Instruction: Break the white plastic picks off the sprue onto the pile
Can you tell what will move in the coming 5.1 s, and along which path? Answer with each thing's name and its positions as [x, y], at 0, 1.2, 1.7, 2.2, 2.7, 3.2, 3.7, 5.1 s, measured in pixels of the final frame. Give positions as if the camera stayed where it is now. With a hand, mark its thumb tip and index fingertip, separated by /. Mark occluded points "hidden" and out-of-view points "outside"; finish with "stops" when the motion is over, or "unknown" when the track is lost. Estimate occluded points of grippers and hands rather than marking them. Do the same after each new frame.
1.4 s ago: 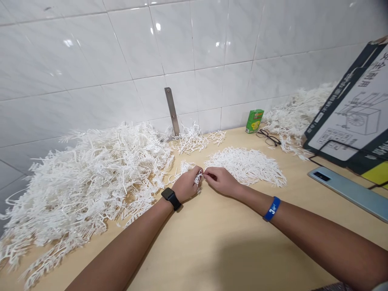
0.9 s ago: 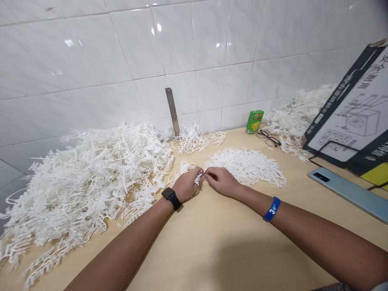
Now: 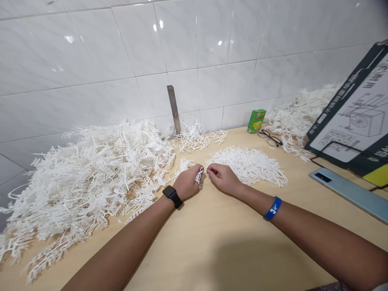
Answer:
white plastic sprue with picks: [199, 176] [199, 177] [198, 179] [198, 177] [185, 167] [192, 175] [194, 176] [197, 182]
left hand: [201, 175]/[203, 174] [201, 176]/[206, 174] [200, 176]/[206, 173] [201, 176]/[206, 173] [190, 165]/[191, 167] [197, 172]/[199, 172] [198, 173]/[201, 174] [202, 181]/[202, 179]
right hand: [209, 172]/[208, 176] [208, 171]/[208, 175] [205, 173]/[208, 179] [206, 174]/[211, 183] [206, 175]/[213, 184] [216, 162]/[217, 170] [221, 158]/[219, 163] [204, 180]/[203, 180]

